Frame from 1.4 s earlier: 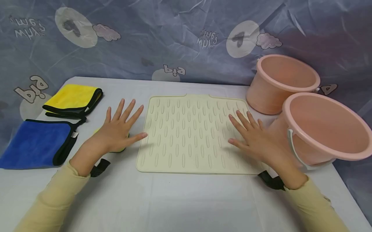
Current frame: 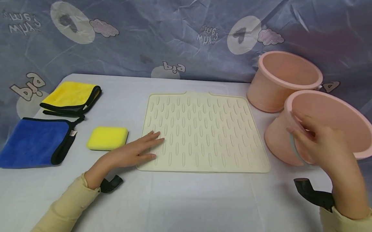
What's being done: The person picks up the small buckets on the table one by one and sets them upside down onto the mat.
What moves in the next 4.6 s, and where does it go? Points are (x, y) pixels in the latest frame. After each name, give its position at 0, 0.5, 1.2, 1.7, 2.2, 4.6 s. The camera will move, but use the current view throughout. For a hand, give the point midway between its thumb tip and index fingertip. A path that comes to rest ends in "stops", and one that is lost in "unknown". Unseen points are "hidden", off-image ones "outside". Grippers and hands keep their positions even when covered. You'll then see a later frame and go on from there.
small pink plastic bucket: (314, 129) (311, 127) (310, 118) (268, 111) (243, 117) (234, 144)
right hand: (295, 125) (293, 122) (310, 117) (310, 113) (293, 113) unknown

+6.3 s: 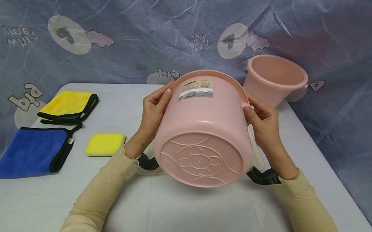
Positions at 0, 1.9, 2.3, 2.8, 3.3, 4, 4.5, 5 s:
small pink plastic bucket: (205, 129) (204, 116) (194, 109) (189, 110) (181, 104) (174, 100) (170, 102) (169, 104)
left hand: (175, 86) (176, 127) (169, 118) (166, 113) (160, 99) (156, 96) (153, 99) (153, 101)
right hand: (248, 101) (237, 113) (233, 108) (227, 108) (211, 105) (200, 105) (196, 107) (195, 108)

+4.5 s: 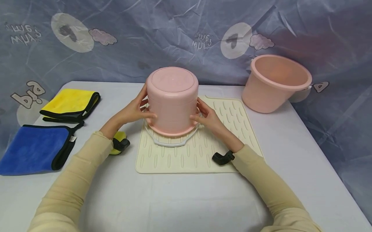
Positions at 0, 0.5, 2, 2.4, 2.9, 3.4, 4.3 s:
small pink plastic bucket: (276, 83) (276, 83) (276, 83) (276, 83) (276, 83) (275, 83) (266, 81)
left hand: (156, 98) (156, 100) (170, 139) (181, 168) (176, 169) unknown
right hand: (198, 106) (198, 108) (276, 83) (289, 73) (275, 76) (271, 79) (290, 65)

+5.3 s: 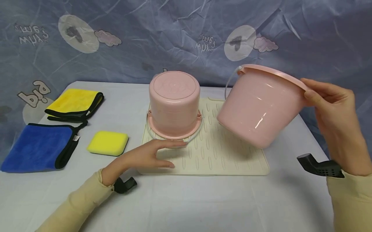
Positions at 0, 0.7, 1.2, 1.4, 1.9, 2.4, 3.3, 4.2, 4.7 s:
small pink plastic bucket: (263, 105) (253, 126) (250, 127) (250, 125) (250, 121) (247, 112) (249, 109) (261, 113) (251, 102)
left hand: (185, 156) (212, 134) (214, 135) (214, 133) (213, 128) (206, 117) (208, 111) (236, 114) (234, 96)
right hand: (309, 86) (309, 101) (306, 101) (309, 99) (313, 95) (286, 153) (280, 139) (299, 116) (286, 87)

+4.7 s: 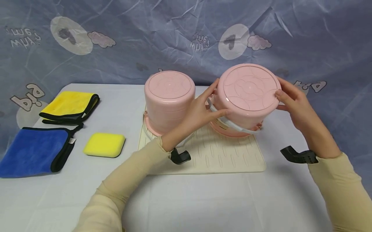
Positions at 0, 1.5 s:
small pink plastic bucket: (244, 101) (235, 103)
left hand: (228, 95) (222, 103)
right hand: (278, 85) (260, 81)

